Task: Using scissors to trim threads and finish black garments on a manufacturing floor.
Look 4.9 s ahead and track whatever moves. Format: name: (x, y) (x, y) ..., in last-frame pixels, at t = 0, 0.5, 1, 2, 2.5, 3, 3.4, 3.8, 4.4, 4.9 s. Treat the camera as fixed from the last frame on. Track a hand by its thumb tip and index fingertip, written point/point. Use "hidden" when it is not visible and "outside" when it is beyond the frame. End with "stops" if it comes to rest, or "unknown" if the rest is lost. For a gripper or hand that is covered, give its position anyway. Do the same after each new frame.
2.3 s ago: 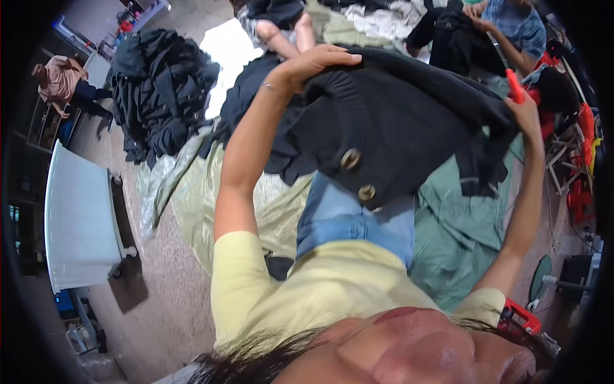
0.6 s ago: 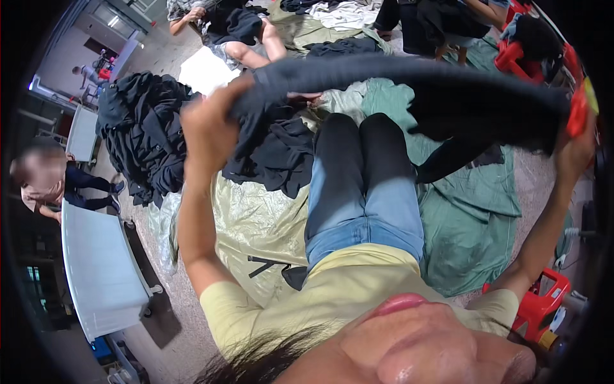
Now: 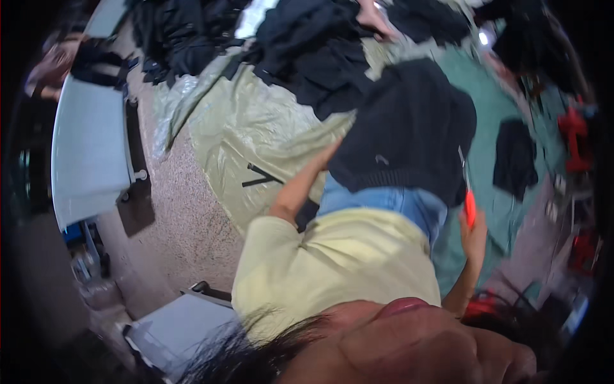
red-handled tool with metal tip: (469, 204) (457, 152) (454, 183) (391, 159) (398, 159) (383, 165) (391, 164) (394, 161) (410, 184) (451, 176)
left hand: (342, 147)/(342, 158) (364, 136)/(365, 140) (314, 91)/(319, 87) (318, 84)/(323, 76) (317, 102)/(325, 103) (314, 109)/(321, 106) (326, 124)/(333, 119) (327, 133)/(326, 107) (323, 131)/(327, 117) (361, 160)/(367, 144)
right hand: (462, 214)/(469, 208) (450, 188)/(453, 185) (446, 192)/(451, 186) (388, 169)/(403, 168) (393, 171)/(406, 174) (383, 175)/(398, 177) (387, 173)/(398, 173) (392, 169)/(401, 168) (405, 198)/(422, 199) (437, 187)/(448, 186)

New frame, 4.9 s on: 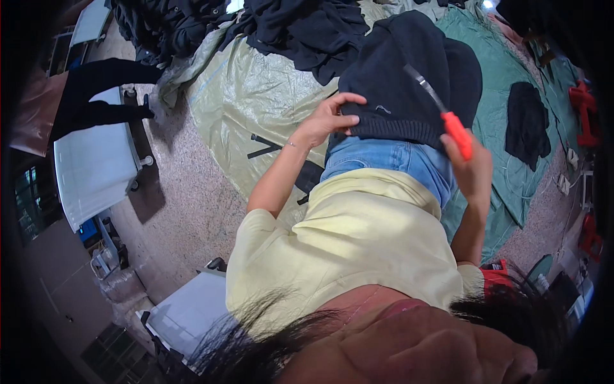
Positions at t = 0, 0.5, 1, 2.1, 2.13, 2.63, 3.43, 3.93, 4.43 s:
red-handled tool with metal tip: (454, 129) (543, 163) (494, 130) (485, 74) (479, 85) (410, 116) (424, 132) (454, 142) (442, 152)
black buttoned cardigan: (411, 82) (361, 48) (422, 77) (412, 67) (410, 66) (411, 65) (415, 73) (413, 65) (418, 66)
left hand: (356, 120)/(361, 103) (106, 8)/(98, 9) (335, 40)/(335, 45) (342, 61)/(338, 48) (337, 61)/(332, 48) (335, 52)/(337, 43) (359, 84)/(362, 77) (336, 50)/(342, 47) (370, 86)/(375, 78)
right hand: (440, 142)/(452, 141) (533, 157)/(538, 155) (474, 136)/(494, 129) (478, 85)/(487, 72) (470, 95)/(479, 81) (409, 128)/(420, 127) (421, 143)/(434, 147) (445, 151)/(455, 150) (437, 162)/(447, 162)

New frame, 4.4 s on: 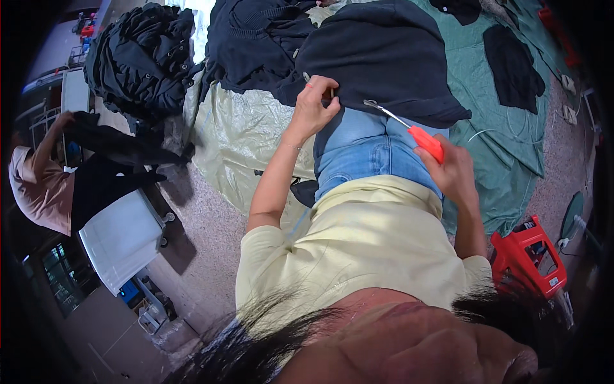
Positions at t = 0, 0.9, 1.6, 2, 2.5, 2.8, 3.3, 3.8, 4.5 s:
red-handled tool with metal tip: (422, 139) (432, 151) (486, 166) (461, 187) (491, 208) (478, 205) (471, 150) (459, 108) (484, 141)
black buttoned cardigan: (374, 60) (377, 60) (389, 72) (393, 74) (395, 75) (397, 72) (389, 72) (226, 29) hidden
black buttoned cardigan: hidden (476, 106) (476, 106) (476, 106) (476, 106) (476, 106) (476, 106) (466, 93) (508, 84)
left hand: (336, 97)/(337, 87) (363, 115)/(369, 108) (411, 151)/(421, 145) (406, 141)/(412, 134) (439, 171)/(447, 165) (433, 166)/(445, 154) (323, 40)/(313, 27) (140, 15)/(134, 19) (400, 34)/(405, 28)
right hand: (419, 152)/(432, 148) (433, 164)/(446, 159) (481, 172)/(488, 173) (456, 198)/(468, 198) (484, 216)/(491, 216) (475, 215)/(483, 215) (469, 160)/(474, 157) (456, 116)/(465, 116) (479, 137)/(487, 129)

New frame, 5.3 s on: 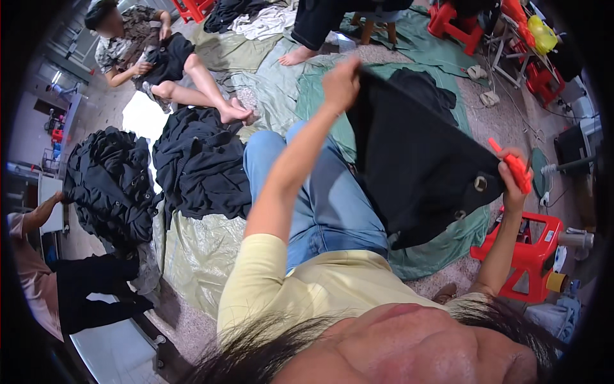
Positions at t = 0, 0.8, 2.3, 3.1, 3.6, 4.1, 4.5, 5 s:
red-handled tool with metal tip: (515, 170) (449, 183) (338, 202) (292, 227) (294, 228) (296, 224) (294, 229) (297, 229)
black buttoned cardigan: (417, 163) (288, 198) (293, 195) (291, 190) (296, 186) (297, 188) stops
left hand: (354, 73)/(356, 68) (287, 247)/(286, 249) (217, 205)/(220, 199) (221, 212)/(223, 207) (217, 211)/(220, 207) (227, 214)/(232, 208) (232, 214)/(233, 210) (250, 226)/(256, 221)
right hand: (500, 165)/(501, 156) (439, 198)/(440, 181) (339, 213)/(335, 197) (292, 236)/(307, 226) (293, 238)/(306, 228) (296, 236)/(311, 227) stops

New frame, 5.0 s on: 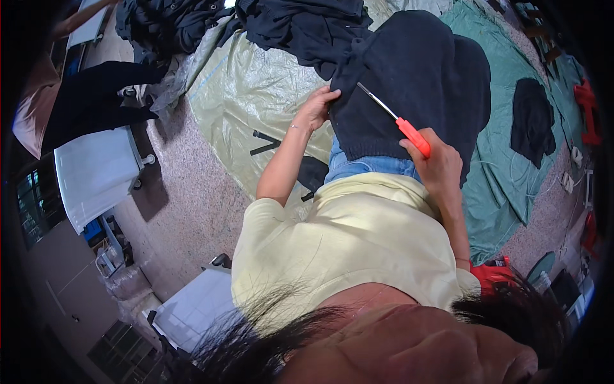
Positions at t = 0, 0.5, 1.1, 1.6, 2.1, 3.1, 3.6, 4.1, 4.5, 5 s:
red-handled tool with metal tip: (409, 132) (410, 147) (431, 162) (550, 170) (506, 144) (443, 161) (437, 161) (465, 193) (453, 196) (465, 205)
black buttoned cardigan: (413, 88) (410, 89) (415, 87) (343, 23) (408, 69) (435, 75) (438, 78) (449, 83) (443, 83) (448, 86)
left hand: (335, 87)/(342, 86) (316, 85)/(329, 79) (340, 107)/(346, 102) (99, 1)/outside outside (378, 86)/(381, 73) (390, 100)/(392, 90) (409, 111)/(421, 109) (408, 119)/(415, 114) (432, 140)/(440, 135)
right hand: (404, 142)/(422, 143) (406, 158)/(429, 163) (434, 172)/(448, 170) (539, 160)/(548, 151) (500, 145)/(504, 147) (437, 168)/(448, 172) (432, 172)/(443, 176) (456, 198)/(464, 203) (446, 203)/(455, 210) (456, 210)/(462, 215)

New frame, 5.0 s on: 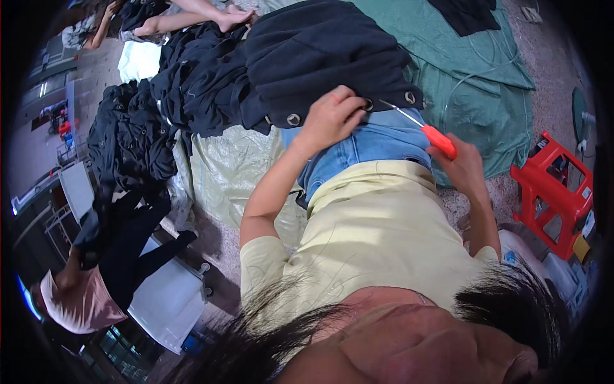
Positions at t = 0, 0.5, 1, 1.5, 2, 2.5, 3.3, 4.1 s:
red-handled tool with metal tip: (436, 138) (434, 137) (473, 142) (484, 136) (474, 140) (479, 131) (465, 67) (441, 12)
black buttoned cardigan: (326, 60) (326, 60) (325, 58) (322, 55) (321, 56) (358, 55) (169, 69) hidden
crumpled black garment: (465, 12) (465, 12) (465, 12) (465, 12) (465, 12) (465, 12) (465, 12) outside
left hand: (358, 112)/(359, 102) (368, 111)/(366, 100) (406, 105)/(404, 95) (420, 104)/(420, 90) (411, 106)/(410, 93) (365, 79)/(379, 27) (109, 90)/(88, 99) unknown
right hand: (428, 151)/(442, 148) (432, 149)/(442, 146) (466, 150)/(468, 159) (475, 141)/(475, 154) (469, 147)/(471, 159) (471, 139)/(477, 140) (460, 73)/(467, 74) (447, 19)/(449, 16)

